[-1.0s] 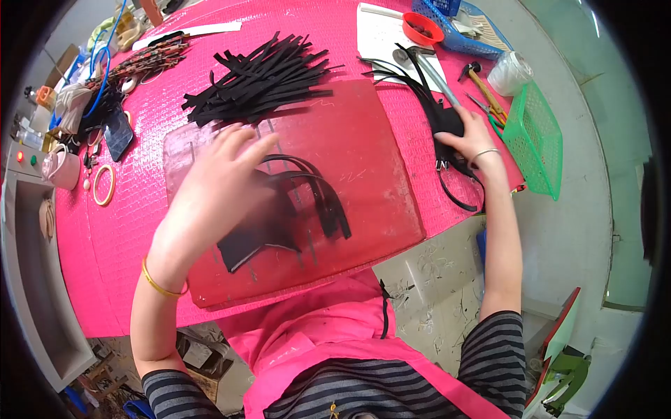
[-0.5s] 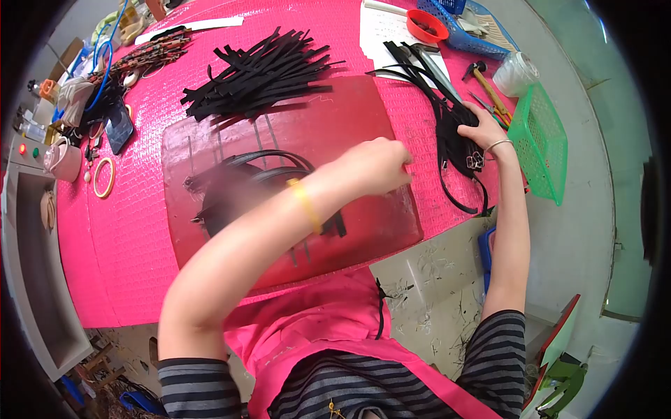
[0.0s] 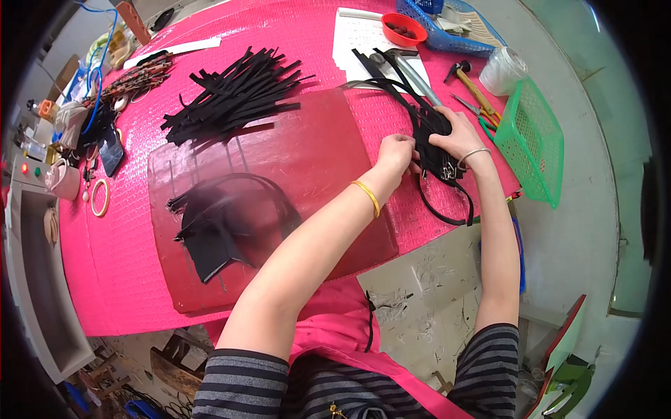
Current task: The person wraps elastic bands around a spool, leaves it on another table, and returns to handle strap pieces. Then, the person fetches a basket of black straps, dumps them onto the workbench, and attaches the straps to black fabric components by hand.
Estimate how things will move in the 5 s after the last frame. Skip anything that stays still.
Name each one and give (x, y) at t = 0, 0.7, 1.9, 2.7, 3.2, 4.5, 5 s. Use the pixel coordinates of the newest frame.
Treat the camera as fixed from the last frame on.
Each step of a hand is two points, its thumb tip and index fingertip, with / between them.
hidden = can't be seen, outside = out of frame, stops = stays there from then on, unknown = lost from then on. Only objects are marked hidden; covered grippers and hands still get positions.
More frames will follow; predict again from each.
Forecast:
bunch of black fabric pieces with straps: (434, 134) (502, 120) (195, 275) (203, 237) (149, 204) hidden hidden
stack of black fabric pieces with straps: (218, 228) (218, 228) (218, 228) (229, 242) (176, 214) (159, 201) (159, 201)
black fabric piece with buckle strap: hidden hidden hidden hidden hidden (133, 306) (188, 292)
black cross-strap piece: hidden hidden hidden hidden (201, 85) (300, 211) (267, 226)
left hand: (414, 145)/(415, 141) (418, 149)/(459, 145) (105, 278)/(99, 243) (191, 235)/(175, 200) (145, 206)/(133, 154) (130, 282)/(129, 272) (194, 266)/(195, 262)
right hand: (431, 139)/(439, 106) (502, 129)/(507, 100) (234, 303)/(211, 302) (209, 150)/(202, 143) (202, 81)/(208, 75) (333, 159)/(328, 166) (273, 206)/(294, 196)

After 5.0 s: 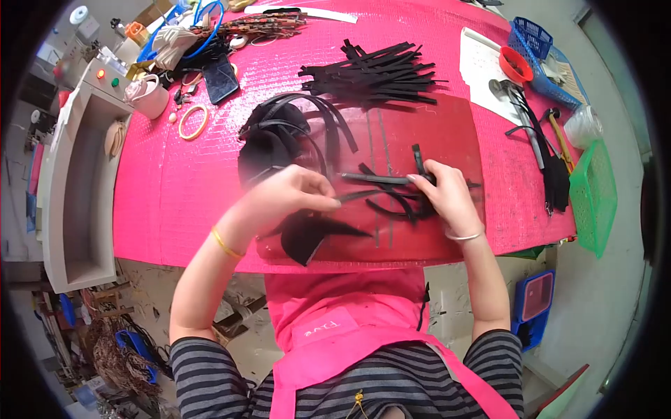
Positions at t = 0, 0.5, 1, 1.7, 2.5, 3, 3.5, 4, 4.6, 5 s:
black fabric piece with buckle strap: (312, 233) (321, 235) (337, 233) (347, 230) (346, 237) (346, 239) (346, 242) (322, 207) (357, 231) (334, 229)
black cross-strap piece: (407, 193) (452, 193) (445, 196) (445, 219) (454, 213) (452, 224) (442, 224) (448, 202) (428, 215) (419, 227)
left hand: (333, 208)/(332, 205) (360, 200)/(362, 194) (419, 136)/(420, 143) (436, 193)/(437, 193) (429, 171)/(432, 171) (436, 183)/(438, 182) (423, 193)/(420, 192) (453, 186)/(454, 170) (329, 199)/(338, 175) (300, 207)/(301, 201)
right hand: (415, 178)/(432, 176) (396, 197)/(384, 203) (447, 165)/(458, 167) (437, 203)/(441, 199) (459, 177)/(459, 169) (447, 195)/(452, 190) (439, 198)/(443, 194) (463, 180)/(461, 181) (522, 196)/(511, 203) (512, 250)/(500, 232)

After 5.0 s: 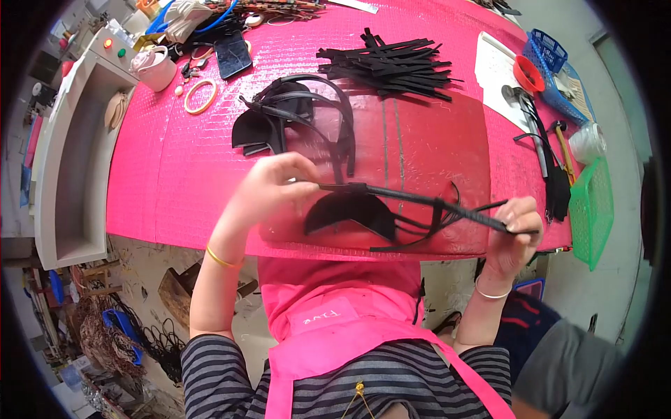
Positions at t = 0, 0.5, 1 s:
black cross-strap piece: (436, 218) (403, 253) (394, 257)
left hand: (314, 188)/(315, 182) (382, 168)/(390, 160) (369, 168)/(376, 155)
right hand: (525, 248)/(513, 230) (398, 179)/(391, 179) (383, 180)/(381, 179)

